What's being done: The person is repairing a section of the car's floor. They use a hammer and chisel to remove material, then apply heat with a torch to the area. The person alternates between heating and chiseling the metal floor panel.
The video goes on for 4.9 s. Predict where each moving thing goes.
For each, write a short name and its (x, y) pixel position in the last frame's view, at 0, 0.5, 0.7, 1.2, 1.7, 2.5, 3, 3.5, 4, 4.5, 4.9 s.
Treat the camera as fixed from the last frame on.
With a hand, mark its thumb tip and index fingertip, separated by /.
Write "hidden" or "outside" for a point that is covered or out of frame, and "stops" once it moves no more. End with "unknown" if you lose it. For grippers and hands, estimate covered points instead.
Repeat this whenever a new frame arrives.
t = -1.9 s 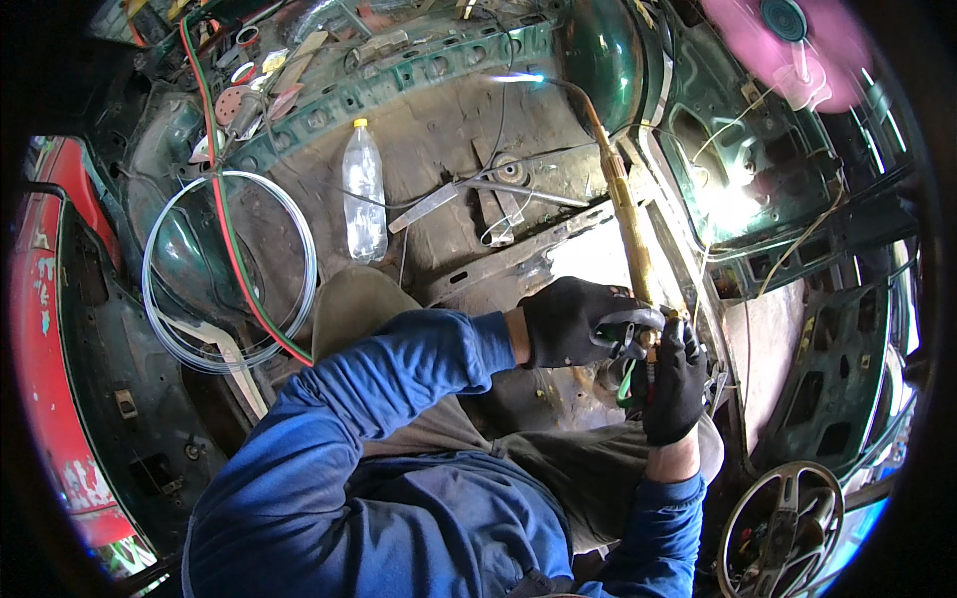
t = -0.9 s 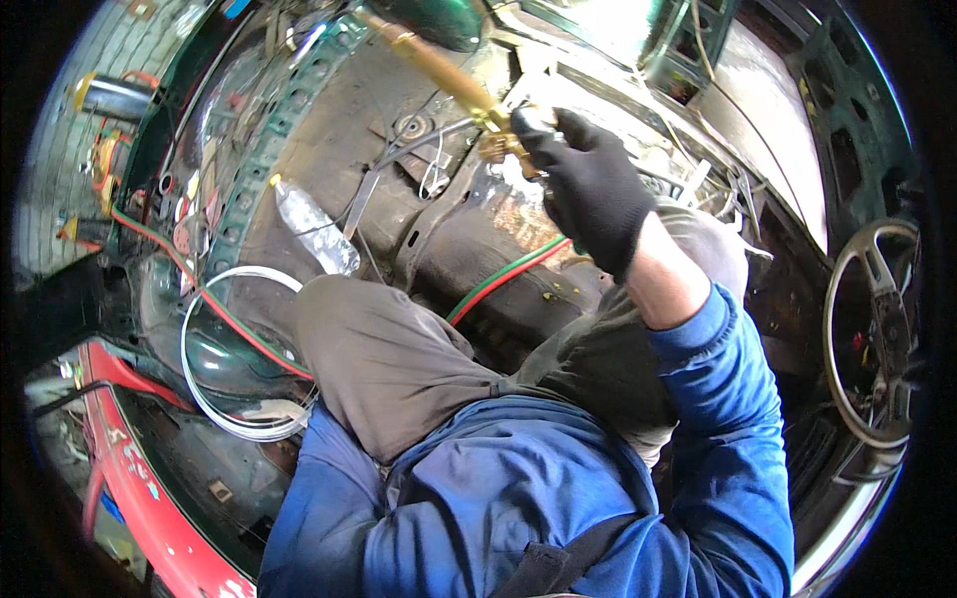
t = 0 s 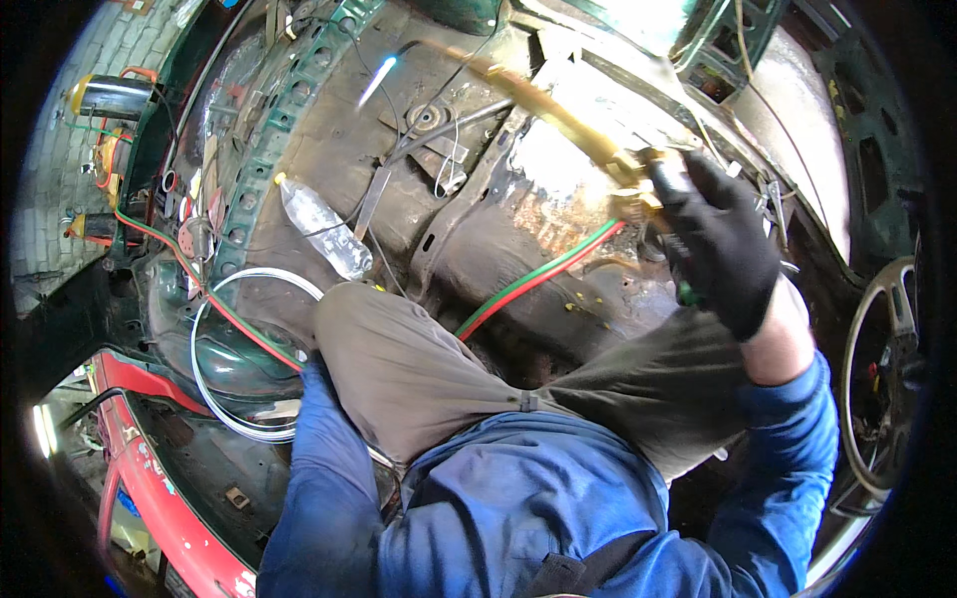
brass gas torch: (576, 132) (645, 70) (652, 81) (673, 106) (653, 117) (638, 120) stops
green lighter: hidden (390, 197) (419, 172) (430, 164) (443, 154) stops
thin bent filler wire: (452, 157) (452, 157) (452, 157) (446, 136) (530, 117) (553, 90) stops
left hand: (328, 311)/(336, 303) (395, 205)/(386, 196) (429, 180)/(413, 172) (447, 169)/(437, 171) (510, 143)/(517, 133) (554, 119)/(559, 108) stops
right hand: (651, 180)/(644, 172) (694, 96)/(692, 108) (690, 103)/(691, 127) (703, 126)/(711, 152) (681, 132)/(686, 152) (662, 132)/(670, 148) stops

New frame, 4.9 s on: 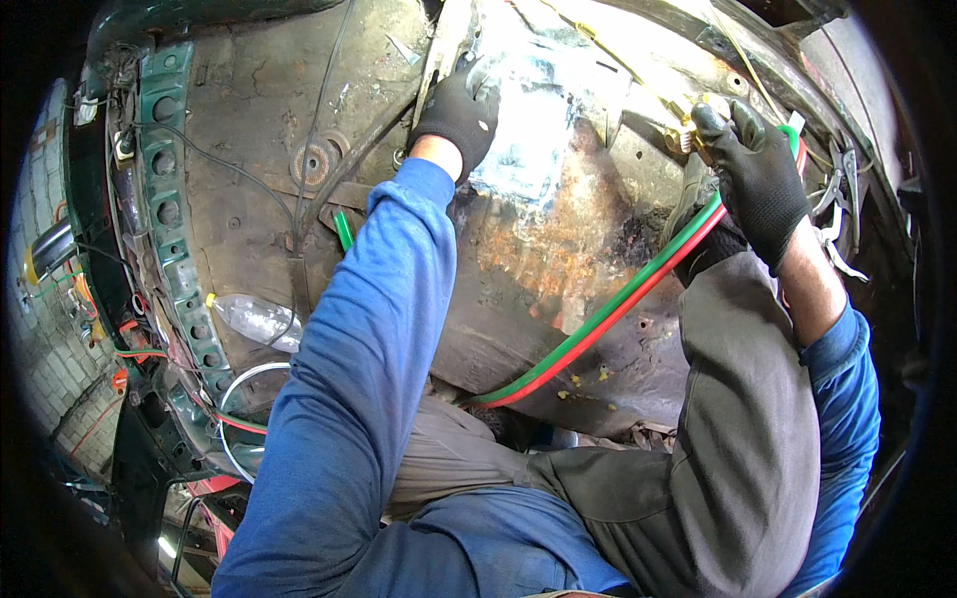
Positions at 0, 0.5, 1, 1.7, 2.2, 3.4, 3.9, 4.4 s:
right hand: (696, 115)/(705, 136) (699, 116)/(704, 130) (700, 118)/(708, 131) (699, 113)/(709, 134) (699, 115)/(707, 130) (711, 133)/(698, 122) (698, 109)/(711, 135) (697, 114)/(705, 122)

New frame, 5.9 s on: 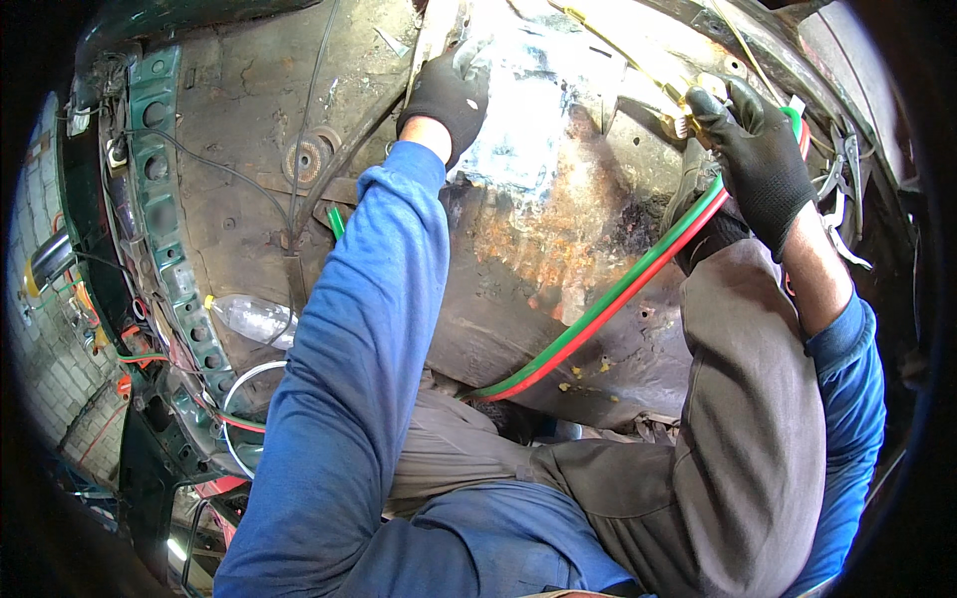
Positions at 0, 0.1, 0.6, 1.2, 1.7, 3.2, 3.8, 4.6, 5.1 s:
brass gas torch: (640, 69) (639, 68) (639, 63) (639, 62) (639, 62) (644, 19) stops
left hand: (481, 68)/(487, 44) (481, 67)/(486, 42) (481, 63)/(488, 37) (482, 63)/(487, 37) (480, 72)/(483, 43) (491, 76)/(481, 62) stops
right hand: (694, 96)/(708, 112) (693, 96)/(708, 112) (692, 94)/(704, 98) (688, 94)/(705, 95) (691, 94)/(708, 92) (704, 53)/(715, 62) (697, 55)/(706, 52) stops

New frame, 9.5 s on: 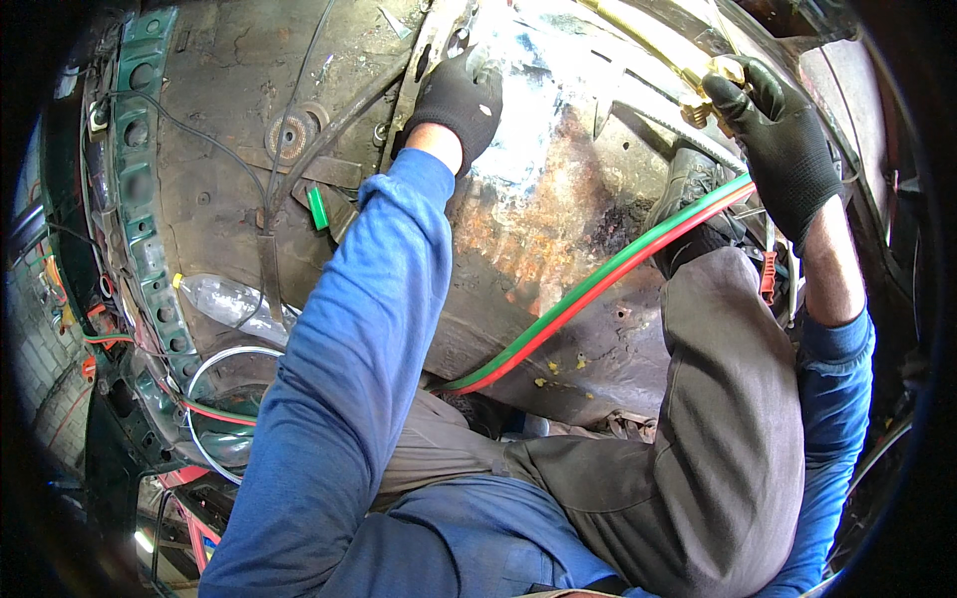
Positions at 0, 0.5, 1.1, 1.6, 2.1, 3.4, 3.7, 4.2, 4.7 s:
brass gas torch: (661, 40) (662, 41) (661, 39) (664, 41) (664, 42) (728, 77) (783, 112) (729, 115) (514, 155)
thin bent filler wire: (474, 24) (472, 25) (471, 24) (473, 25) (474, 24) (446, 61) (440, 97) (412, 118) (308, 15)
left hand: (490, 71)/(479, 54) (486, 69)/(476, 62) (485, 71)/(475, 58) (491, 70)/(486, 65) (490, 69)/(483, 63) (487, 123)/(485, 97) (483, 178)/(484, 148) (476, 202)/(486, 167) (397, 113)/(459, 77)
right hand: (708, 81)/(710, 78) (709, 82)/(714, 80) (707, 80)/(710, 77) (709, 83)/(713, 84) (710, 83)/(715, 83) (782, 133)/(775, 124) (847, 200)/(829, 179) (798, 206)/(776, 177) (638, 339)/(639, 198)

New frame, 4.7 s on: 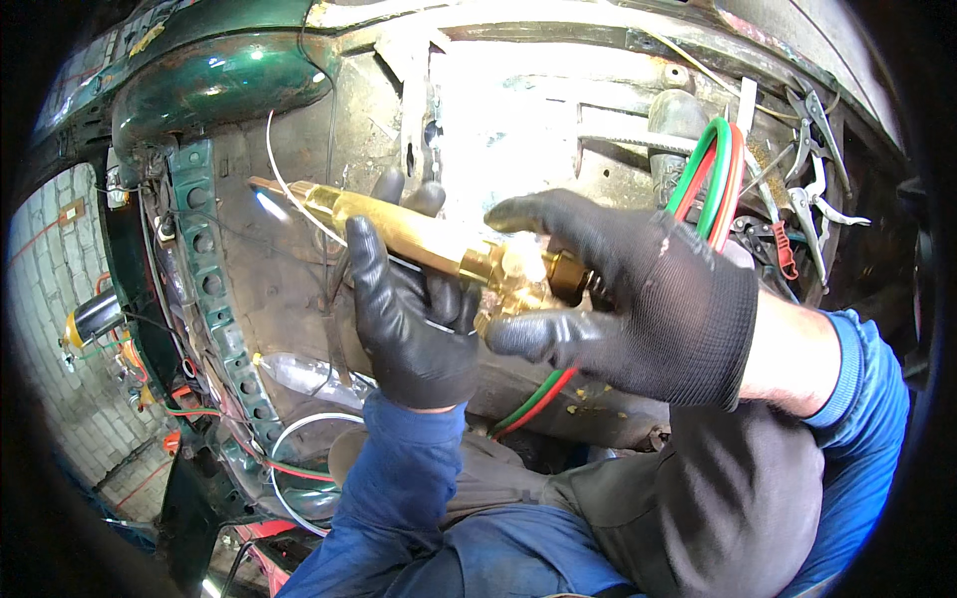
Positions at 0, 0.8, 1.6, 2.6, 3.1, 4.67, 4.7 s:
brass gas torch: (411, 236) (602, 131) (650, 120) (651, 118) (631, 107) (561, 134) (558, 134)
thin bent filler wire: (284, 187) (298, 234) (390, 164) (398, 157) (303, 239) (318, 272) (318, 272)
left hand: (342, 232)/(393, 187) (328, 273)/(333, 258) (427, 196)/(378, 197) (426, 194)/(379, 189) (338, 277)/(304, 267) (484, 401)/(476, 365) (479, 400)/(471, 365)
right hand: (520, 338)/(519, 232) (657, 207)/(662, 198) (708, 188)/(703, 193) (698, 190)/(699, 181) (687, 204)/(694, 199) (611, 162)/(634, 171) (608, 164)/(633, 171)

